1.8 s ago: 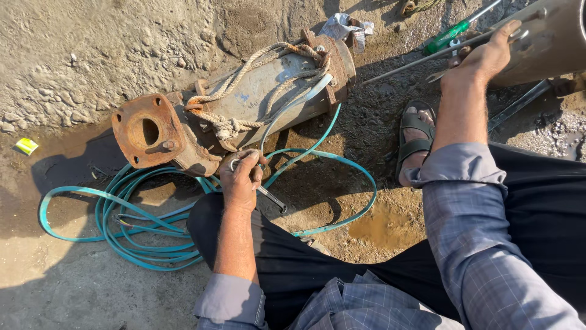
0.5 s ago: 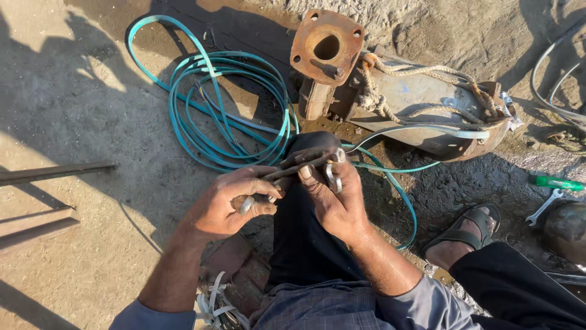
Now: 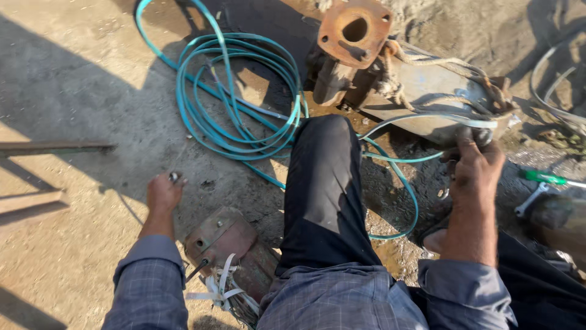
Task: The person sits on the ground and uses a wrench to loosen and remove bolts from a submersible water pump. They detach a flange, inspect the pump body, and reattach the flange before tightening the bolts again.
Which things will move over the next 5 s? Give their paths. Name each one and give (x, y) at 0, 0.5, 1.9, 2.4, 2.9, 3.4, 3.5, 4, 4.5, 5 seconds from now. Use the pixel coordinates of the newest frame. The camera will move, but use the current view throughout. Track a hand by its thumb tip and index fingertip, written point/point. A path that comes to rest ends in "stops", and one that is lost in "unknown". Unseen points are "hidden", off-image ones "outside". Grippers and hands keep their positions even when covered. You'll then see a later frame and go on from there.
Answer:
rusty submersible pump with flange and rope: (417, 90) (417, 90) (409, 93) (403, 96) (396, 112) (388, 117) (387, 118) (383, 120) stops
silver ring wrench: (174, 177) (178, 173) (305, 20) (305, 30) (277, 93) (259, 120) (258, 128) (259, 124) (258, 131) (261, 132)
dark open-end wrench: (483, 137) (427, 184) (507, 118) (493, 119) (477, 174) (460, 199) (451, 206) (525, 198) (498, 141) (505, 147)
long threaded tie rod: (216, 169) (183, 205) hidden hidden (212, 167) stops
left hand: (188, 178)/(180, 172) (196, 174)/(185, 174) (333, 8)/(300, 23) (333, 16)/(307, 39) (301, 77)/(286, 88) (279, 103)/(270, 111) (276, 113)/(268, 117) (279, 108)/(269, 112) (276, 114)/(268, 117) (278, 117)/(274, 116)
right hand: (461, 128)/(456, 132) (423, 178)/(419, 176) (494, 112)/(506, 122) (490, 117)/(495, 124) (471, 167)/(475, 166) (456, 189)/(458, 187) (450, 195)/(452, 193) outside/(566, 168) (568, 89)/(538, 105) (573, 108)/(540, 123)

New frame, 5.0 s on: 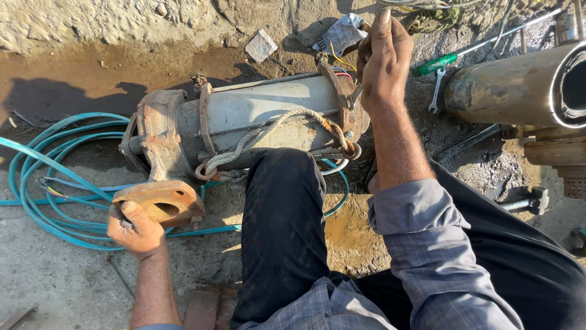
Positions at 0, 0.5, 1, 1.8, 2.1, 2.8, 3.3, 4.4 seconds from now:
silver ring wrench: (126, 225) (125, 220) (126, 218) (124, 222) (165, 228) (169, 244) (169, 239) (132, 152)
dark open-end wrench: (358, 90) (361, 103) (370, 83) (338, 59) (348, 91) (376, 58) (379, 83) (362, 119)
long threaded tie rod: (273, 123) (273, 123) (273, 123) (273, 123) (273, 123) (273, 123) (273, 123) (276, 106)
left hand: (129, 203)/(135, 193) (129, 199)/(134, 195) (129, 196)/(134, 196) (126, 200)/(136, 192) (124, 198)/(136, 185) (111, 204)/(129, 188) (112, 196)/(127, 183) (199, 121)/(202, 107)
right hand: (387, 21)/(374, 47) (369, 77)/(363, 76) (373, 83)/(382, 70) (346, 16)/(339, 20) (360, 6)/(363, 1) (372, 73)/(365, 73) (412, 29)/(409, 18) (357, 96)/(355, 85)

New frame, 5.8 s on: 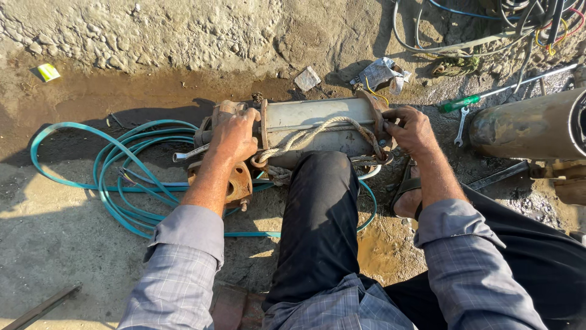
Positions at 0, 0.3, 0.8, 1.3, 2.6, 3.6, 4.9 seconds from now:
left hand: (252, 137)/(254, 121) (255, 133)/(258, 121) (248, 136)/(253, 117) (249, 132)/(252, 117) (263, 126)/(256, 117) (260, 128)/(254, 106) (264, 130)/(256, 118)
right hand: (385, 126)/(385, 115) (385, 126)/(385, 116) (384, 123)/(384, 113) (380, 121)/(383, 112) (371, 108)/(371, 101) stops

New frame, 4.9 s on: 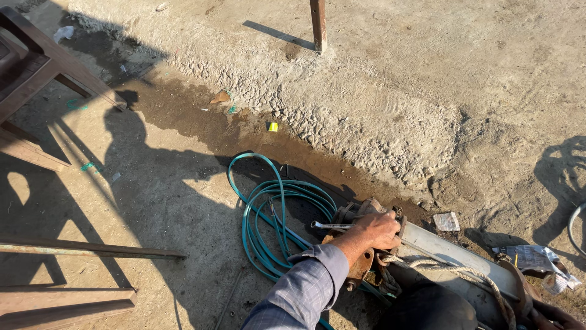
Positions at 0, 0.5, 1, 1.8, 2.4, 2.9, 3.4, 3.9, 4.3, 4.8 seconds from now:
right hand: (520, 291)/(522, 285) (520, 290)/(523, 286) (521, 290)/(522, 288) (523, 296)/(524, 288) (528, 309)/(531, 301) (528, 312)/(527, 308) (525, 311)/(526, 306) (525, 311)/(526, 306) (526, 315)/(529, 306) (529, 322)/(531, 312)

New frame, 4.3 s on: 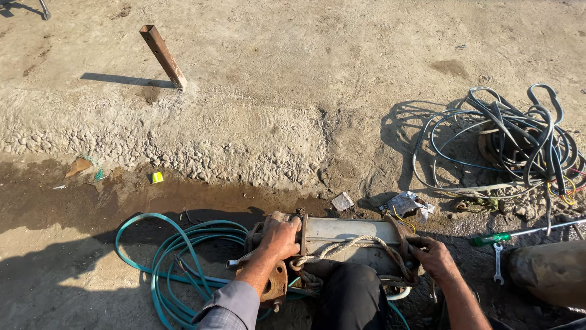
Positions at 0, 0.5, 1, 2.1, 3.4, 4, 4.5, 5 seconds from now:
silver ring wrench: (244, 259) (243, 262) (239, 265) (240, 263) (262, 222) (198, 305) outside outside
long threaded tie rod: (353, 241) (351, 243) (351, 244) (354, 242) (359, 248) (376, 245) (426, 243) (473, 242)
left hand: (295, 247)/(295, 229) (297, 249)/(295, 232) (297, 249)/(298, 231) (297, 247)/(295, 233) (267, 220)/(266, 211) (193, 284)/(194, 276) outside outside
right hand: (409, 248)/(409, 240) (412, 253)/(411, 244) (411, 253)/(411, 245) (409, 251)/(408, 242) (409, 256)/(405, 245) (436, 257)/(433, 249) unknown

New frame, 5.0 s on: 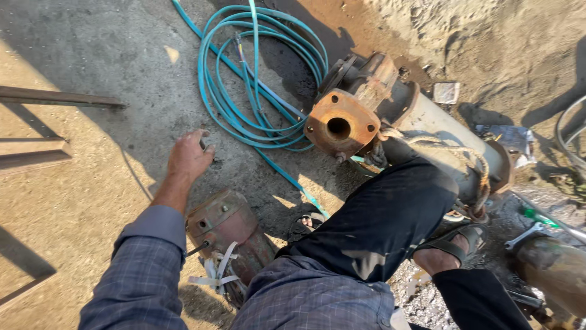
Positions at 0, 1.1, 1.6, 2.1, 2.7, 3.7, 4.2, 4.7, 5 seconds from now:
rusty submersible pump with flange and rope: (417, 128) (417, 128) (417, 128) (399, 132) (399, 134) (417, 170) stops
silver ring wrench: (201, 144) hidden (204, 186) (116, 187) (265, 149) (455, 124) (430, 119) (381, 122) (374, 125)
dark open-end wrench: hidden hidden hidden hidden hidden (507, 239) (482, 231) (477, 223) (474, 220)
long threaded tie rod: (549, 217) (543, 87) (157, 121) (119, 148) (235, 155) stops
left hand: (213, 148)/(206, 133) (313, 139)/(311, 130) (187, 127)/(187, 130) (145, 150)/(131, 166) (313, 137)/(302, 107) (465, 120)/(442, 104) (471, 85)/(448, 85) (370, 70)/(365, 55) (349, 56)/(355, 63)
right hand: (565, 261)/(569, 261) (483, 170)/(494, 163) (416, 184)/(434, 161) (501, 175)/(520, 174) (453, 187)/(491, 184) (566, 217)/(551, 223) (534, 206)/(526, 212) (533, 205)/(527, 209) (513, 196)/(510, 199)

